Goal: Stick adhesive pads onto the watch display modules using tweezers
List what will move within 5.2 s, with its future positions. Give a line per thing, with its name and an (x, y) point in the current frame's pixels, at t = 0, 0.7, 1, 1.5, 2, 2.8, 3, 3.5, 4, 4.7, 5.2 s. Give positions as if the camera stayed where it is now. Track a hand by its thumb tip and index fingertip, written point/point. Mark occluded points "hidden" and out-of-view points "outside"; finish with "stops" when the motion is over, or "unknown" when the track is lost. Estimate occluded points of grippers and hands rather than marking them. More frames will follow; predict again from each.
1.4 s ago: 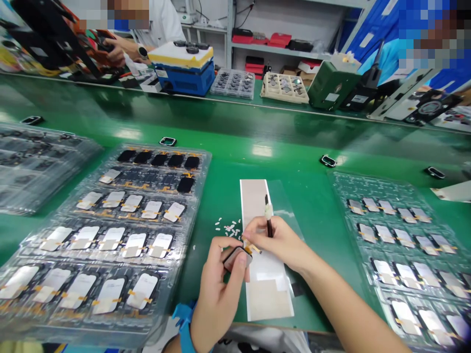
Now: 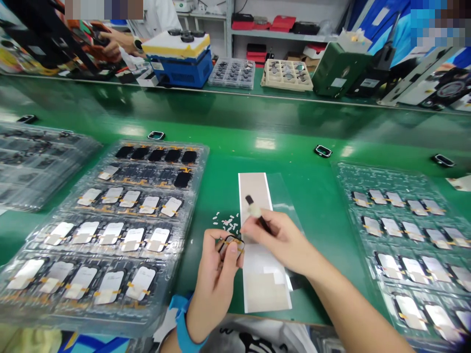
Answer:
black tweezers with taped grip: (261, 218) (320, 275) (330, 271) (332, 264) (330, 265) (328, 264) (327, 263) (327, 264) (353, 278) (344, 275) (348, 273)
watch display module: (231, 245) (243, 249) (248, 250) (257, 253) (258, 255) (257, 256) (257, 255) (254, 256) (291, 285) (295, 293) (293, 293)
beige adhesive pad: hidden (269, 280) (278, 280) (261, 253) (261, 254) (261, 255) (260, 254) hidden hidden hidden hidden
left hand: (231, 241)/(229, 243) (263, 330)/(271, 327) (269, 323)/(282, 323) (252, 246)/(253, 242) (253, 247)/(259, 247) (253, 246)/(257, 247) (251, 246)/(257, 247) (255, 247)/(252, 251) (287, 288)/(295, 291) (292, 300)/(299, 303) (286, 296)/(299, 301)
right hand: (248, 223)/(247, 235) (291, 273)/(297, 271) (312, 266)/(318, 269) (299, 253)/(310, 257) (298, 254)/(309, 260) (295, 254)/(307, 258) (295, 255)/(307, 258) (298, 254)/(310, 258) (325, 277)/(329, 273) (317, 278)/(321, 273) (326, 272)/(330, 271)

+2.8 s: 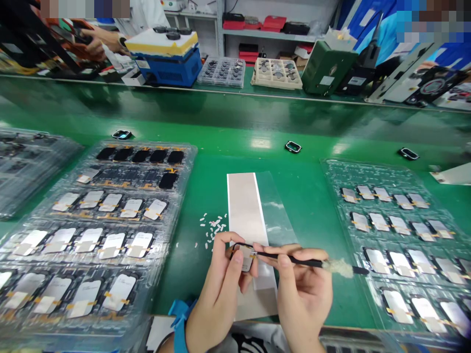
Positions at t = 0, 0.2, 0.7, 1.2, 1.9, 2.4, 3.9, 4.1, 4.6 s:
black tweezers with taped grip: (313, 263) (313, 262) (313, 263) (340, 276) (332, 273) (336, 271) (339, 295) stops
watch display module: (244, 257) (244, 257) (241, 257) (280, 286) (284, 293) (283, 293) (257, 258) stops
left hand: (238, 247)/(244, 248) (237, 248)/(244, 248) (241, 248)/(238, 252) (275, 289)/(283, 292) (280, 301)/(288, 304) (275, 297)/(288, 302) (259, 263)/(267, 227) (258, 261)/(268, 226) (257, 259)/(268, 226)
right hand: (282, 254)/(293, 258) (281, 255)/(292, 258) (284, 254)/(295, 258) (314, 276)/(317, 272) (306, 277)/(309, 272) (315, 271)/(319, 270) (294, 270)/(310, 279) stops

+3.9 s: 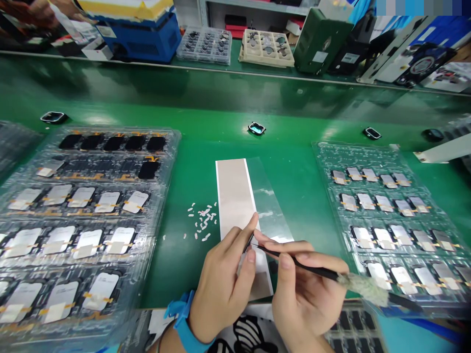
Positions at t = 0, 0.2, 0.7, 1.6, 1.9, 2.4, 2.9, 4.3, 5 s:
black tweezers with taped grip: (331, 276) (331, 273) (331, 273) (330, 272) (328, 273) (327, 274) (325, 275) (322, 250) (329, 261)
watch display module: (248, 245) (248, 245) (248, 244) (248, 244) (248, 243) (247, 243) (247, 244) (68, 171) hidden
left hand: (251, 249)/(259, 212) (250, 248)/(259, 212) (249, 246)/(259, 212) (248, 246)/(258, 211) (247, 245)/(257, 211) (247, 245)/(257, 212) (247, 247)/(257, 210) (92, 177)/(102, 175) (159, 166)/(146, 164)
right hand: (286, 254)/(302, 262) (284, 254)/(302, 261) (284, 254)/(300, 260) (283, 254)/(301, 261) (283, 254)/(301, 260) (282, 253)/(300, 259) (281, 254)/(296, 262) (306, 248)/(316, 245) (299, 248)/(316, 255)

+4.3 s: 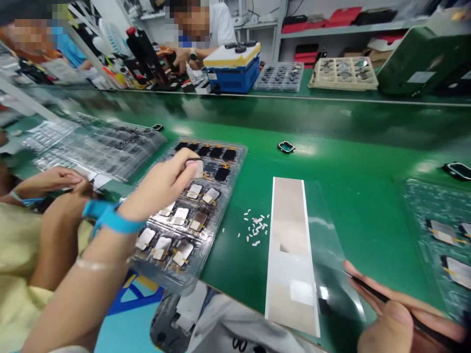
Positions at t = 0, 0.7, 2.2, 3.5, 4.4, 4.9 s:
black tweezers with taped grip: (405, 314) (417, 332) (284, 284) (290, 241) (301, 228) (296, 238)
watch display module: (194, 168) hidden (210, 168) stops
watch display module: (222, 174) (223, 170) (264, 250) (260, 242) (258, 246) (258, 245)
left hand: (200, 173)/(202, 173) (229, 172)/(222, 169) (275, 252)/(277, 254) (265, 245)/(271, 245) (263, 243)/(259, 240) (261, 241)/(259, 240)
right hand: (378, 301)/(395, 303) (368, 296)/(395, 314) (289, 254)/(278, 248) (279, 234)/(276, 235) (268, 246)/(272, 251) (266, 240)/(271, 252)

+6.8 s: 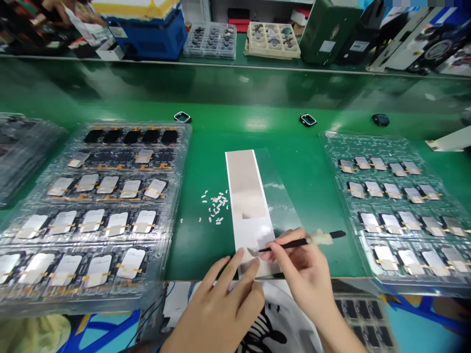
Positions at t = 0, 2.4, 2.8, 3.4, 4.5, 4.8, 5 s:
black tweezers with taped grip: (302, 242) hidden (324, 219) (344, 217) (242, 255) (243, 197) (244, 188)
watch display module: (151, 135) (151, 135) (151, 135) (151, 123) (219, 220) (210, 216) (210, 216)

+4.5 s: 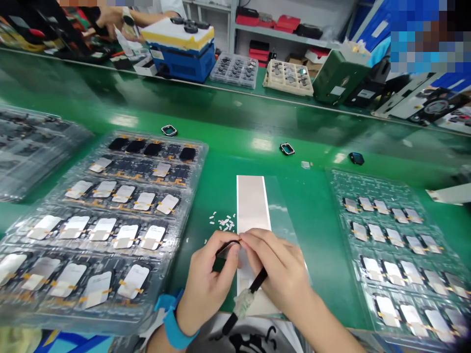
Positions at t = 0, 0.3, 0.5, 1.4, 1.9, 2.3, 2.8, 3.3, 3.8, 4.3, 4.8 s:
black tweezers with taped grip: (249, 294) (252, 227) (253, 217) (262, 228) (297, 230) (292, 288) (297, 285) (296, 281) (317, 275) (318, 274) (348, 274)
watch display module: (227, 249) (218, 243) (218, 243) (224, 241) (231, 262) hidden hidden hidden (249, 260) stops
beige adhesive pad: hidden hidden hidden hidden hidden hidden hidden (245, 289) (251, 258) (252, 258) (248, 256)
left hand: (235, 246)/(241, 245) (223, 237)/(227, 239) (218, 236)/(217, 238) (226, 237)/(223, 238) (230, 265)/(236, 264) (237, 332)/(248, 328) (231, 339)/(247, 337) (237, 327)/(252, 328) (242, 249)/(247, 248) (246, 248)/(250, 251) (258, 252)/(249, 252)
right hand: (248, 245)/(239, 239) (237, 225)/(236, 230) (230, 224)/(230, 227) (230, 235)/(236, 243) (279, 235)/(262, 248) (269, 286)/(272, 283) (267, 283)/(274, 280) (276, 275)/(284, 276) (291, 262)/(299, 268) (290, 259)/(301, 268) (318, 260)/(320, 261)

